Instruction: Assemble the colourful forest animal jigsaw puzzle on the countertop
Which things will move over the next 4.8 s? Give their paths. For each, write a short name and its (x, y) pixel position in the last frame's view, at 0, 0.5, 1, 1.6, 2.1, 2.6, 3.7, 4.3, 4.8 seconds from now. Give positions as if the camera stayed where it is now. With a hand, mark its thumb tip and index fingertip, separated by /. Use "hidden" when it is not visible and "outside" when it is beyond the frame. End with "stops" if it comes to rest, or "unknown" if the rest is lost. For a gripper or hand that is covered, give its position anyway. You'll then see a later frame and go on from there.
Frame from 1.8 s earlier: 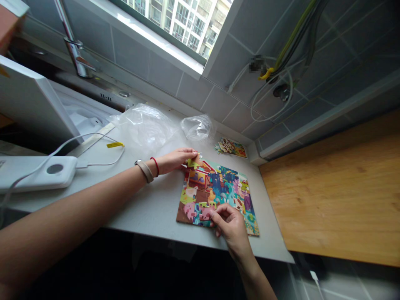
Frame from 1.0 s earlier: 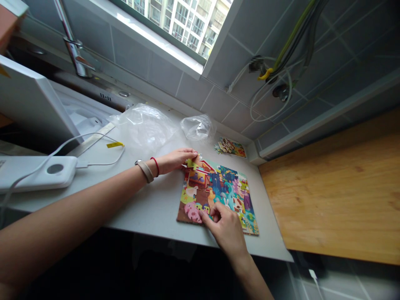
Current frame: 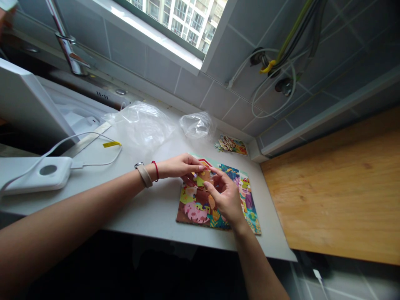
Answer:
lime and orange jigsaw piece: (204, 177) (222, 194) (210, 201) (201, 199) (200, 200) (202, 197) stops
left hand: (209, 170)/(209, 176) (202, 152)/(201, 157) (195, 147)/(195, 152) (197, 148)/(197, 153) (197, 153)/(195, 157) (193, 150)/(190, 154) (209, 147)/(199, 150) (230, 152)/(229, 156) (231, 149)/(236, 145)
right hand: (206, 182)/(208, 168) (228, 194)/(228, 186) (216, 200)/(215, 195) (205, 196)/(204, 190) (202, 199)/(200, 192) (204, 197)/(204, 189) (264, 166)/(253, 172) (262, 166)/(253, 173) (260, 165)/(251, 173)

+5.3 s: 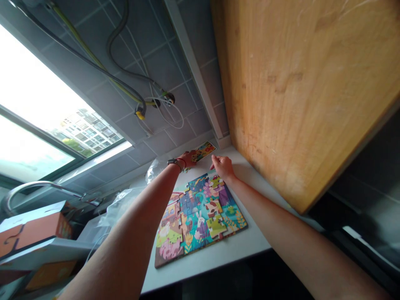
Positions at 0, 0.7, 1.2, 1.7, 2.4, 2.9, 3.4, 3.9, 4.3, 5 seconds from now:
stack of colourful jigsaw pieces: (194, 157) (194, 157) (207, 164) (196, 172) (163, 193) (163, 195) (157, 191) stops
blue, white and red jigsaw piece: hidden hidden hidden hidden hidden (160, 191) (173, 183) (177, 210) (183, 211) (180, 201)
left hand: (197, 156)/(196, 151) (197, 159)/(196, 155) (206, 167)/(210, 156) (197, 181)/(189, 165) (162, 195)/(170, 183) (160, 192)/(170, 186) (155, 187)/(159, 186) stops
right hand: (212, 155)/(211, 169) (212, 153)/(212, 168) (207, 148)/(201, 159) (194, 165)/(196, 160) (164, 190)/(164, 178) (168, 193)/(170, 183) (175, 177)/(178, 172) (178, 200)/(183, 196) (191, 214)/(189, 204) (188, 201)/(182, 198)

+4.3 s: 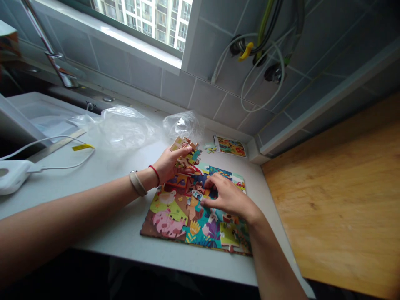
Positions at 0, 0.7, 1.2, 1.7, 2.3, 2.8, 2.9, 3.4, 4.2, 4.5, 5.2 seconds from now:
blue, white and red jigsaw piece: (200, 193) (201, 180) (202, 181) (200, 192) (199, 192) (193, 199) stops
teal and tan jigsaw piece: hidden hidden hidden hidden hidden hidden (203, 159) (211, 160) (199, 211) (199, 209) (200, 204)
left hand: (195, 149)/(193, 149) (194, 149)/(193, 149) (194, 149)/(193, 149) (194, 149)/(193, 149) (195, 148)/(193, 149) (196, 147)/(194, 146) (200, 153)/(198, 150) (202, 158)/(200, 153) (199, 153)/(194, 153) stops
right hand: (203, 201)/(206, 190) (205, 185)/(200, 177) (204, 186)/(201, 177) (203, 201)/(196, 186) (196, 182)/(203, 187) (203, 174)/(205, 178) (205, 170)/(208, 171) (218, 163)/(219, 164) (196, 199)/(198, 198) (194, 200)/(200, 197) (195, 191)/(207, 193)

